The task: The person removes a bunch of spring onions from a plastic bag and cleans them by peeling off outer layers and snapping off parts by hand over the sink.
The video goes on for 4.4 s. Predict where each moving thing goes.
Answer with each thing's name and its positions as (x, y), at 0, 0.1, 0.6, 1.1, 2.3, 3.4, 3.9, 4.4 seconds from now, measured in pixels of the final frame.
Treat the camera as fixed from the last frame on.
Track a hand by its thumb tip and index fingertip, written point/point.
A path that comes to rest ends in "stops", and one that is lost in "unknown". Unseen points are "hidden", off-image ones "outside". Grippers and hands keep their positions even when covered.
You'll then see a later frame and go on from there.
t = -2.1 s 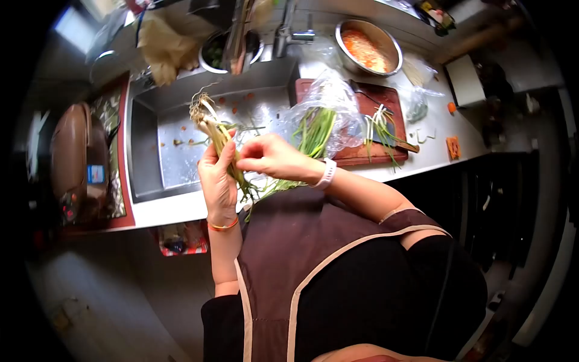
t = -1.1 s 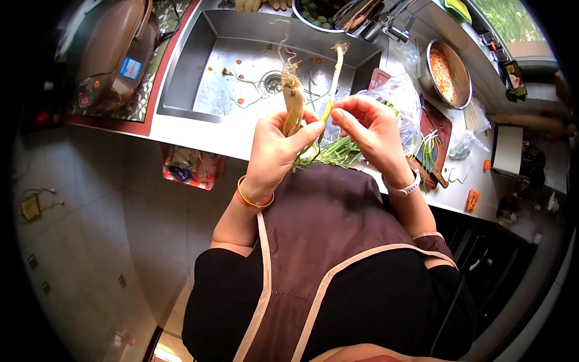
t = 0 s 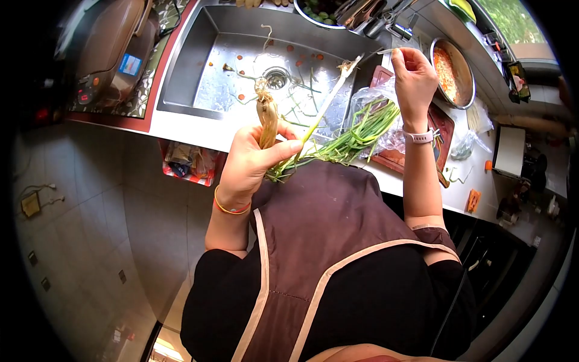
bunch of spring onions with roots: (268, 119) (263, 120) (279, 129) (267, 121) (259, 119) (262, 124) (256, 111) (246, 124)
single spring onion with a thick white stem: (321, 113) (318, 113) (329, 119) (321, 112) (319, 102) (303, 131) (283, 128) (268, 93)
left hand: (299, 144)/(297, 139) (294, 143)/(292, 137) (306, 150)/(304, 144) (299, 143)/(298, 138) (301, 131)/(304, 121) (291, 141)/(300, 127) (285, 118)/(294, 108) (257, 103)/(280, 92)
right hand: (396, 51)/(396, 52) (389, 55)/(388, 55) (358, 72)/(356, 77) (372, 62)/(365, 62) (327, 115)/(329, 112) (383, 32)/(381, 36) (352, 66)/(348, 44) (332, 99)/(332, 96)

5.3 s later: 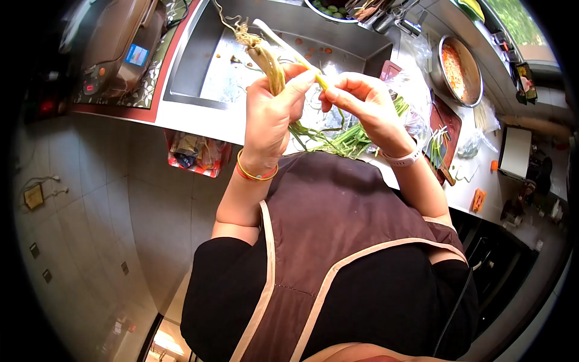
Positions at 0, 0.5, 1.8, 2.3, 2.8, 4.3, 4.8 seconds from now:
bunch of spring onions with roots: (274, 77) (278, 88) (266, 75) (306, 88) (318, 106) (276, 110) (307, 93)
single spring onion with a thick white stem: (312, 72) (328, 86) (298, 69) (415, 106) (437, 129) hidden hidden
left hand: (312, 77)/(314, 74) (318, 87)/(316, 79) (304, 80)/(302, 73) (321, 75)/(332, 82) (318, 88)/(344, 91) (279, 85)/(283, 98) (338, 114)/(335, 111)
right hand: (330, 92)/(321, 97) (342, 95)/(344, 106) (339, 81)/(348, 74) (418, 108)/(416, 107) (446, 119)/(448, 114) (349, 86)/(346, 91) (354, 85)/(347, 93)

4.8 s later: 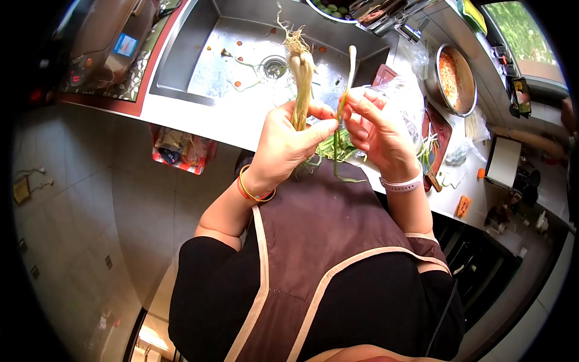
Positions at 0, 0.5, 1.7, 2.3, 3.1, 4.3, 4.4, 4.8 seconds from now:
bunch of spring onions with roots: (302, 98) (296, 101) (265, 113) (274, 113) (297, 102) (308, 93) (301, 93) (281, 104)
single slender spring onion: (342, 107) (334, 121) (293, 136) (311, 126) (379, 107) (349, 118) (371, 119) (376, 120)
left hand: (334, 123)/(330, 119) (328, 125)/(329, 112) (292, 136)/(301, 114) (301, 139)/(313, 118) (263, 73)/(326, 83) (310, 103)/(317, 97) (303, 102)/(311, 99) (285, 104)/(290, 107)
right hand: (353, 93)/(344, 101) (339, 120)/(348, 125) (361, 54)/(363, 44) (350, 95)/(349, 91) (365, 83)/(356, 77) (351, 109)/(338, 110) (362, 102)/(358, 110) (361, 102)/(362, 109)

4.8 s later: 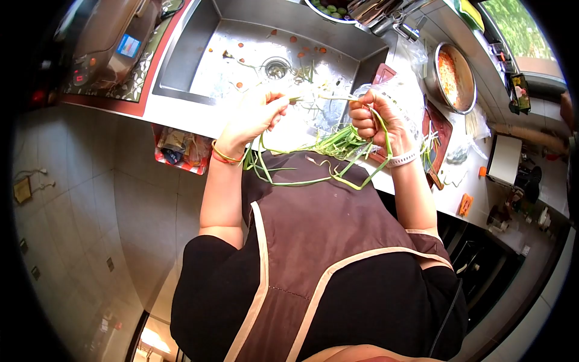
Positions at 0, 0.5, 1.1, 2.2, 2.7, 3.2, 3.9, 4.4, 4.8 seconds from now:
bunch of spring onions with roots: (282, 101) (262, 106) (297, 119) (296, 107) (282, 114) (293, 101) (280, 68) (248, 58) (235, 60)
single slender spring onion: (376, 116) (364, 133) (375, 98) (373, 99) (400, 69) (360, 117) (401, 106) (437, 107) (404, 77)
single spring onion with a curved white stem: hidden hidden (353, 127) (341, 113) (327, 129) (328, 118) (312, 78) (288, 62) (271, 52)
left hand: (287, 101)/(292, 105) (273, 106)/(273, 112) (306, 100)/(297, 119) (329, 129)/(333, 124) (320, 138)/(325, 131) (328, 114)/(327, 115) (289, 71)/(286, 71) (251, 64)/(249, 64) (262, 61)/(266, 67)
right hand: (360, 99)/(362, 105) (342, 121)/(351, 122) (357, 108)/(355, 116) (343, 116)/(338, 114) (373, 69)/(372, 72) (331, 125)/(336, 127) (370, 119)/(369, 126) (406, 117)/(406, 131) (372, 78)/(366, 83)

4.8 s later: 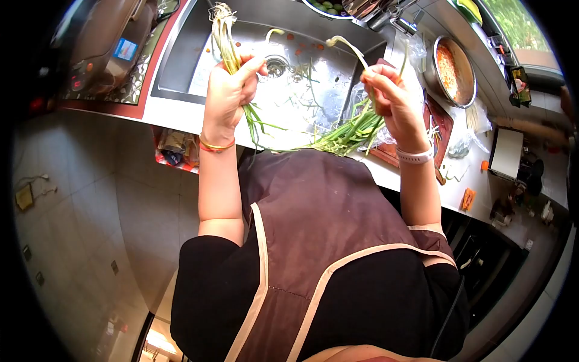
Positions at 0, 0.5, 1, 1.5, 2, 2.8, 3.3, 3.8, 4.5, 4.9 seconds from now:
bunch of spring onions with roots: (231, 60) (294, 78) (305, 84) (283, 70) (285, 86) (312, 97) (314, 96) (323, 106) (297, 104) (291, 102)
single slender spring onion: (402, 71) (385, 50) (353, 92) (384, 82) (391, 98) (395, 122) (400, 117) (406, 119) (398, 45) (385, 56)
single spring onion with a curved white stem: (266, 50) (347, 75) (318, 99) (352, 86) (359, 87) (351, 104) (358, 130) (357, 107) (325, 136) (322, 128)
left hand: (258, 59)/(262, 65) (317, 85)/(322, 82) (307, 66)/(342, 69) (290, 69)/(308, 78) (323, 96)/(327, 90) (354, 122)/(349, 109) (336, 109)/(336, 108) (353, 134)/(348, 133) (325, 137)/(320, 135) (323, 129)/(316, 129)
right hand: (369, 73)/(363, 78) (367, 58)/(356, 71) (325, 97)/(321, 92) (371, 94)/(369, 103) (371, 111)/(361, 114) (360, 136)/(361, 133) (365, 135)/(361, 132) (364, 125)/(362, 118) (382, 41)/(384, 42) (360, 56)/(354, 45)

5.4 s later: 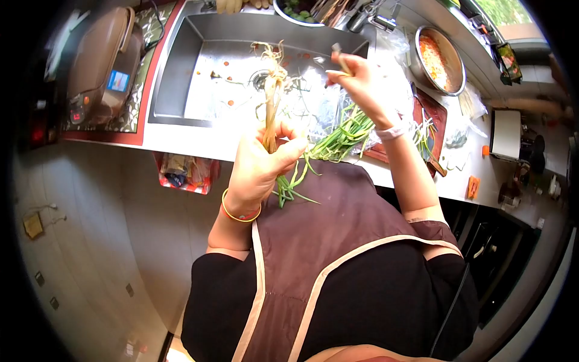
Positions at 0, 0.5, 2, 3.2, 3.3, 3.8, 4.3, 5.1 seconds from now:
bunch of spring onions with roots: (271, 118) (298, 95) (330, 96) (232, 95) (253, 95) (294, 101) (223, 72) (291, 97)
single slender spring onion: (344, 65) (334, 78) (362, 100) (373, 89) (364, 93) (362, 116) (382, 117) (371, 116)
single spring onion with a curved white stem: (306, 145) (316, 91) (349, 101) (361, 90) (354, 99) (348, 118) (366, 121) (356, 119)
single thin spring onion: hidden hidden hidden (343, 86) (337, 95) (321, 119) (337, 123) (334, 129)
left hand: (305, 143)/(300, 144) (319, 111)/(317, 116) (310, 108)/(317, 104) (247, 97)/(238, 110) (270, 103)/(265, 116) (313, 119)/(312, 120) (246, 76)/(248, 74) (322, 115)/(322, 117)
right hand: (330, 73)/(331, 67) (318, 83)/(316, 90) (339, 116)/(336, 117) (353, 100)/(345, 104) (339, 113)/(334, 113) (335, 132)/(328, 131) (354, 138)/(350, 143) (345, 136)/(339, 137)

